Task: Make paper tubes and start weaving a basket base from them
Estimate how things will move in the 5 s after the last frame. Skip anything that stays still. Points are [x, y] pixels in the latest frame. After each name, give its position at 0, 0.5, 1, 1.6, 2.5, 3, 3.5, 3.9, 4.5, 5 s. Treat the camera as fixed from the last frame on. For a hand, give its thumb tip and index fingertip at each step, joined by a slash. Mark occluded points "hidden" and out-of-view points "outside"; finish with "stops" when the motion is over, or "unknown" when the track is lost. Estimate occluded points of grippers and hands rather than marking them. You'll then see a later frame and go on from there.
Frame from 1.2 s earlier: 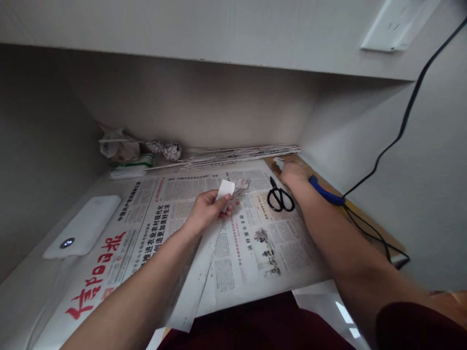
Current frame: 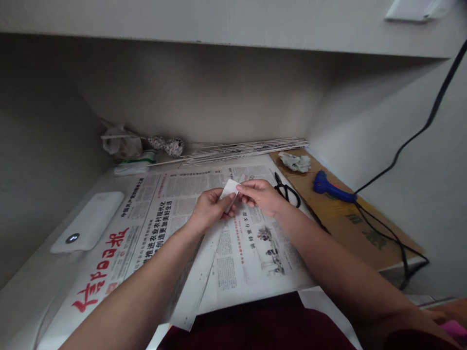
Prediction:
newspaper strip rolled into a thin tube: [207, 244] [208, 243] [207, 243] [207, 244] [209, 243] [212, 243] [213, 243] [214, 244] [216, 244] [219, 244]
left hand: [238, 194]/[236, 201] [237, 196]/[236, 202] [238, 202]/[236, 205] [239, 198]/[238, 205] [240, 202]/[238, 208] [245, 206]/[241, 207] [244, 204]/[243, 205] [244, 204]/[245, 210] [245, 206]/[245, 209] [248, 213]/[249, 213]

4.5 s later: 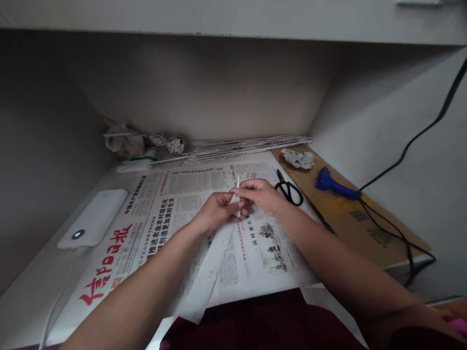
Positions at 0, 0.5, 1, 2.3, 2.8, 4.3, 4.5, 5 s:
left hand: [247, 204]/[247, 206] [249, 210]/[251, 210] [248, 205]/[250, 207] [250, 204]/[253, 209] [249, 203]/[253, 209] [252, 212]/[255, 214] stops
right hand: [233, 190]/[237, 196] [232, 190]/[242, 194] [234, 192]/[237, 196] [236, 193]/[240, 196] [235, 194]/[237, 197] [244, 183]/[239, 184] [240, 190]/[235, 193] [239, 192]/[243, 195]

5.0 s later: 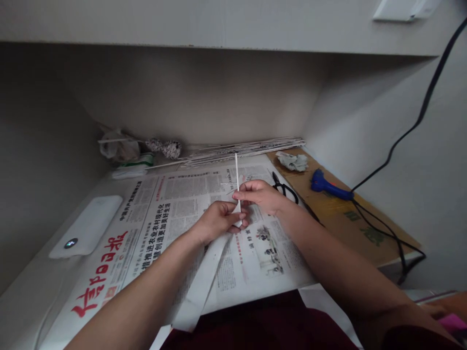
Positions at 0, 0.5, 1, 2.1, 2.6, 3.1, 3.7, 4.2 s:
left hand: [250, 215]/[249, 217] [251, 223]/[251, 232] [252, 226]/[252, 231] [251, 224]/[251, 231] [250, 222]/[249, 229] [252, 226]/[251, 232] [248, 217]/[249, 222] [248, 218]/[249, 222]
right hand: [235, 195]/[239, 198] [246, 176]/[245, 180] [254, 167]/[249, 171] [253, 168]/[246, 172] [244, 180]/[238, 182] [257, 163]/[251, 167] [240, 181]/[242, 187] [241, 179]/[242, 184]

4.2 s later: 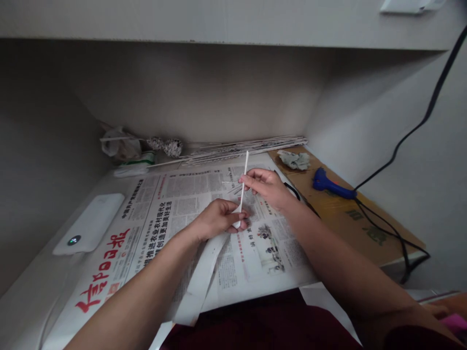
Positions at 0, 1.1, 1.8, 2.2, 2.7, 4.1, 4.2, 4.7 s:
newspaper strip rolled into a thin tube: [226, 234] [228, 231] [228, 228] [228, 228] [230, 227] [228, 225] [229, 225] [231, 221]
left hand: [249, 216]/[250, 221] [248, 212]/[250, 216] [247, 210]/[248, 212] [248, 216]/[248, 214] [248, 215]/[248, 215] [243, 211]/[245, 207] [243, 211]/[245, 208] [246, 217]/[245, 212]
right hand: [242, 177]/[243, 182] [237, 186]/[234, 192] [235, 192]/[231, 195] [233, 192]/[235, 195] [233, 191]/[241, 195] [286, 153]/[287, 160] [277, 155]/[281, 159] [232, 188]/[229, 194]

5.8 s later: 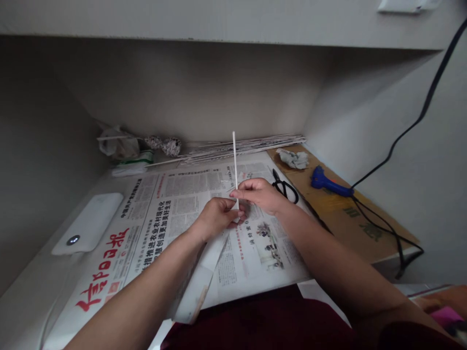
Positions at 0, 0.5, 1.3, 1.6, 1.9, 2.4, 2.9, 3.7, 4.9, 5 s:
newspaper strip rolled into a thin tube: [233, 216] [235, 215] [236, 219] [238, 219] [238, 219] [238, 218] [239, 220] [239, 217] [243, 229] [243, 228]
left hand: [246, 213]/[246, 213] [247, 214]/[247, 215] [247, 215]/[248, 214] [248, 216]/[248, 217] [248, 216]/[249, 215] [248, 215]/[249, 215] [249, 216]/[250, 216] [249, 216]/[250, 216] [254, 232]/[256, 233] [253, 232]/[256, 232]
right hand: [232, 193]/[237, 196] [233, 191]/[235, 194] [234, 191]/[239, 193] [235, 190]/[239, 193] [235, 193]/[239, 195] [235, 194]/[236, 196] [236, 190]/[240, 193] [235, 193]/[237, 195] [263, 159]/[253, 162] [263, 158]/[253, 163]

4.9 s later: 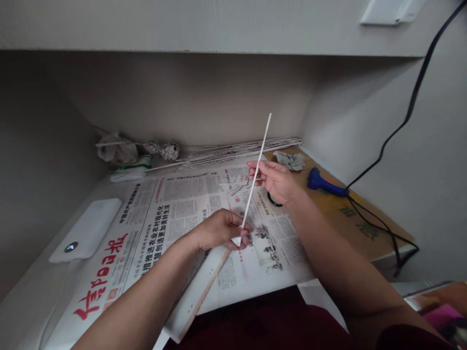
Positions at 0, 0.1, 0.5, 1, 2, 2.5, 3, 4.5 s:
newspaper strip rolled into a thin tube: [242, 231] [242, 231] [239, 226] [236, 217] [237, 215] stops
left hand: [252, 234]/[254, 235] [251, 234]/[254, 234] [250, 227]/[252, 228] [246, 221]/[249, 218] [245, 217]/[248, 218] [243, 214]/[246, 213] [243, 214]/[246, 214] [247, 217]/[248, 218]
right hand: [259, 161]/[249, 165] [259, 161]/[249, 166] [249, 176]/[239, 176] [232, 195]/[233, 198] [230, 195]/[237, 199] [285, 160]/[285, 161] [275, 161]/[278, 160] [234, 189]/[234, 193]

